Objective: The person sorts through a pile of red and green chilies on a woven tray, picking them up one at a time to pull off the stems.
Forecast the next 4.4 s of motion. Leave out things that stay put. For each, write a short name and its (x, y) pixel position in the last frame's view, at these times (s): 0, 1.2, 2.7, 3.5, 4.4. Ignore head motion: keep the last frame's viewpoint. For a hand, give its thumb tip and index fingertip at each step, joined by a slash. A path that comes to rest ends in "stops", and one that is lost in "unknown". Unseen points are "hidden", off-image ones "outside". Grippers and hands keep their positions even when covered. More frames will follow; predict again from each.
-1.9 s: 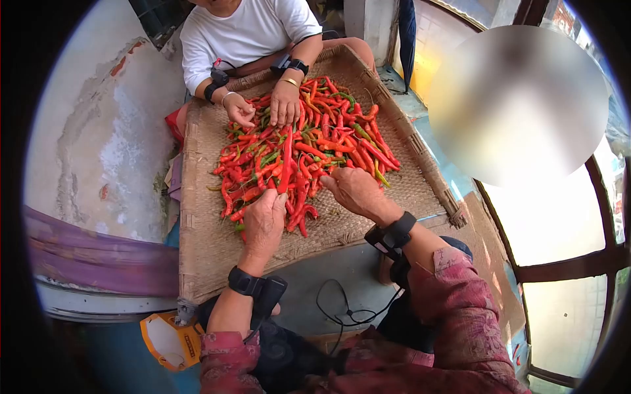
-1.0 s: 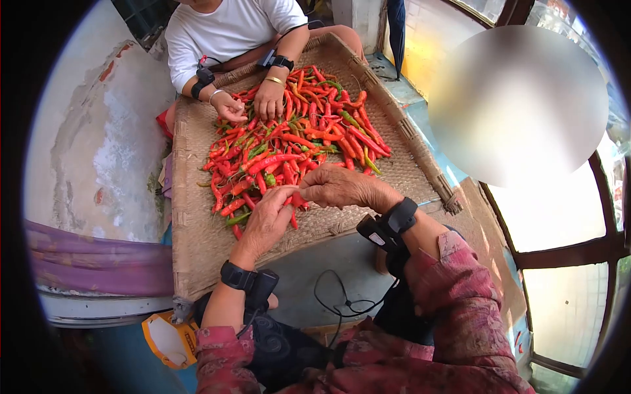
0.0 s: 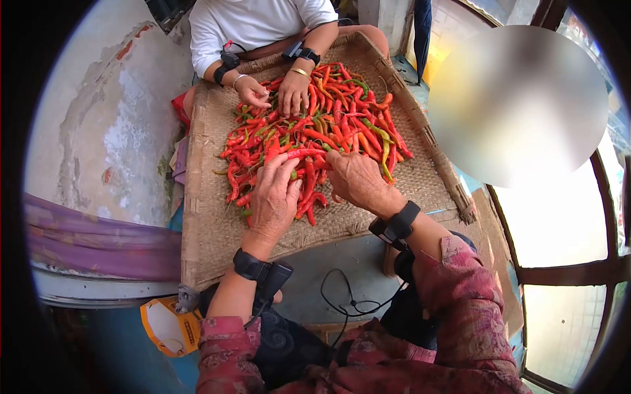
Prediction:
red chili: hidden hidden (349, 125) (322, 197) (321, 195)
left hand: (296, 181)/(292, 159) (281, 177)/(277, 155) (266, 174)/(257, 152) (314, 207)/(314, 195) (315, 211)/(307, 198)
right hand: (331, 173)/(337, 166) (357, 147)/(363, 143) (355, 138)/(366, 134) (325, 208)/(330, 195) (336, 184)/(333, 180)

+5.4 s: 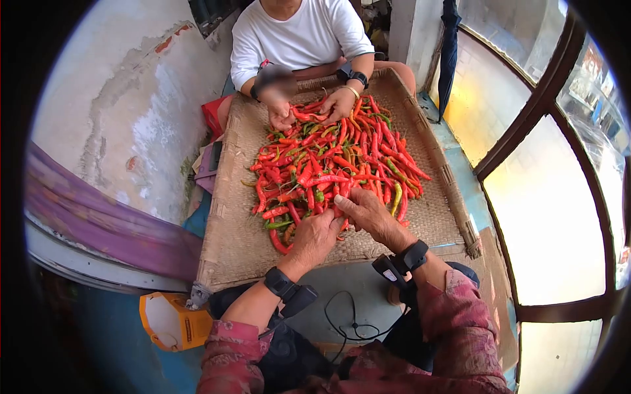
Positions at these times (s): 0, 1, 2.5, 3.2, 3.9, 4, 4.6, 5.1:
yellow-green chili: (396, 197) (396, 197) (353, 191) stops
plump red chili: hidden hidden hidden hidden (353, 219) (359, 209) (342, 184) (332, 194)
small green chili: hidden hidden hidden hidden hidden hidden (393, 176) (405, 154)
left hand: (342, 220)/(333, 219) (345, 228)/(341, 223) (348, 220)/(341, 205) (324, 204)/(323, 180) (342, 226)/(346, 208) (344, 225)/(345, 208) (328, 210)/(328, 188) (334, 223)/(333, 205)
right hand: (335, 199)/(342, 209) (392, 192)/(403, 192) (352, 200)/(352, 205) (401, 181)/(411, 178) (360, 219)/(365, 228) (374, 196)/(376, 211) (384, 184)/(400, 186) (397, 163)/(396, 168)

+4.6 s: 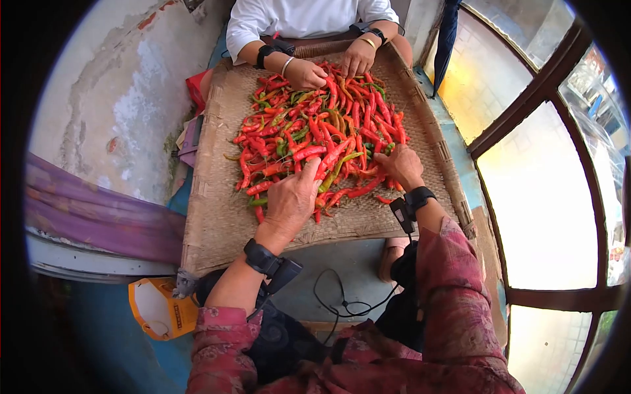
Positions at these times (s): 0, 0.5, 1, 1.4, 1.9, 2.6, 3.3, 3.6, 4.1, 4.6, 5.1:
plump red chili: (333, 156) (322, 167) (322, 167) hidden hidden hidden hidden hidden hidden hidden hidden
small green chili: (388, 149) (406, 124) (345, 196) (337, 172) hidden hidden (339, 197) (339, 197) (339, 197) hidden hidden
orange chili: hidden hidden hidden (389, 173) (395, 125) (344, 169) (358, 184) stops
orange-red chili: hidden hidden hidden hidden hidden hidden (388, 132) (349, 156) (330, 160) (310, 156) (310, 156)
long orange-red chili: hidden hidden hidden hidden hidden hidden hidden hidden hidden (366, 168) (322, 146)
left hand: (317, 184)/(317, 160) (324, 198)/(322, 179) (331, 203)/(336, 187) (319, 184)/(319, 167) (317, 182)/(316, 161) (330, 185)/(327, 187) (322, 168)/(315, 155) (338, 182)/(332, 173) (322, 171)/(317, 155) (350, 195)/(345, 183) (320, 173)/(316, 158)
right hand: (377, 157)/(394, 160) (393, 135)/(391, 140) (348, 199)/(355, 201) (391, 171)/(384, 161) (388, 144)/(394, 142) (342, 155)/(343, 164) (388, 125)/(385, 135) (343, 167)/(345, 174) (391, 179)/(401, 176) (361, 170)/(362, 160) (385, 144)/(400, 124)

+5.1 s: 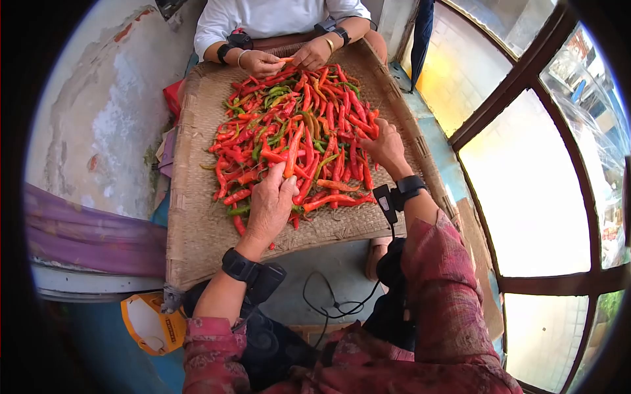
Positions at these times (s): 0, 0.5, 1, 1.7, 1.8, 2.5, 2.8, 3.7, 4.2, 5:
bunch of red chilies: hidden (363, 131) (336, 146) (314, 150) (316, 149) (312, 159) (307, 162) (314, 181) (317, 178) (332, 173)
left hand: (294, 178)/(290, 163) (287, 182)/(286, 168) (299, 188)/(292, 164) (288, 183)/(283, 172) (288, 181)/(282, 171) (296, 188)/(298, 169) (301, 198)/(303, 180) (287, 191)/(291, 159) (298, 196)/(296, 185) (277, 184)/(277, 169)
right hand: (361, 143)/(375, 121) (354, 151)/(360, 147) (339, 165)/(345, 155) (312, 166)/(310, 169) (314, 166)/(310, 167) (313, 175)/(317, 186) (308, 177)/(312, 190) (314, 199)/(318, 186) (324, 196)/(325, 184) (354, 178)/(358, 174)

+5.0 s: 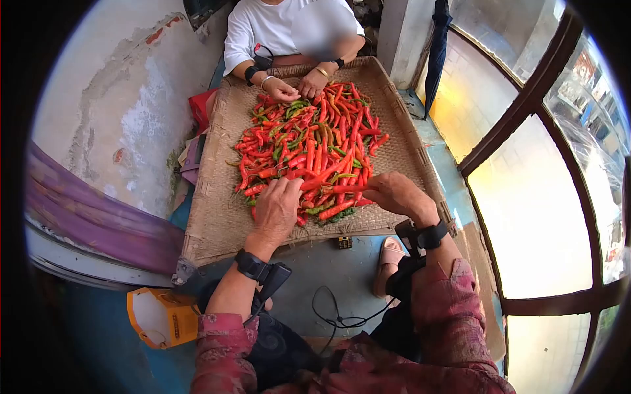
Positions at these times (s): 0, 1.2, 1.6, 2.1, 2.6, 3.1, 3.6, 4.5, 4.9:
bunch of red chilies: (347, 188) (400, 118) (366, 158) (403, 144) (352, 203) (393, 167) (365, 248) hidden hidden
left hand: (298, 194)/(299, 181) (299, 202)/(296, 191) (317, 209)/(309, 191) (324, 212)/(318, 211) (340, 209)/(341, 194) (326, 212)/(320, 194) (364, 256)/(358, 249) (333, 218)/(331, 205) (326, 221)/(323, 212)
right hand: (366, 194)/(370, 191) (390, 114)/(392, 120) (355, 167)/(359, 173) (399, 142)/(393, 151) (353, 214)/(357, 213) (390, 176)/(391, 172) (371, 256)/(374, 253) (382, 195)/(382, 193) (371, 205)/(368, 201)

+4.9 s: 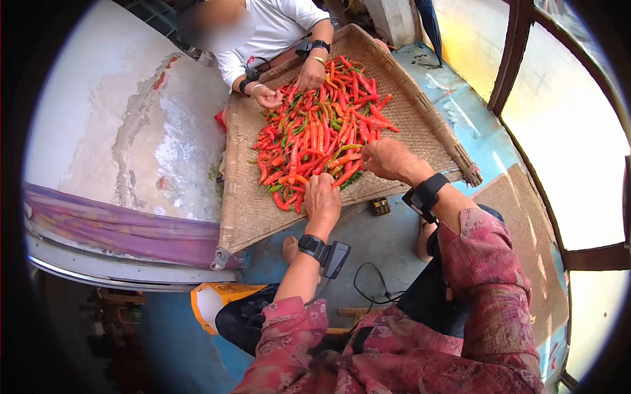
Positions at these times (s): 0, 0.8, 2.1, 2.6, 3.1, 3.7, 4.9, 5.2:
left hand: (335, 189)/(329, 181) (334, 175)/(327, 157) (304, 203)/(305, 189) (285, 201)/(284, 193) (280, 208)/(280, 194) (270, 212)/(265, 208) (224, 277)/(221, 270) (229, 274)/(226, 268)
right hand: (368, 163)/(367, 160) (349, 153)/(354, 148) (383, 218)/(383, 211) (383, 215)/(386, 212) (385, 215)/(391, 216) (400, 242)/(403, 243) (448, 220)/(446, 216) unknown

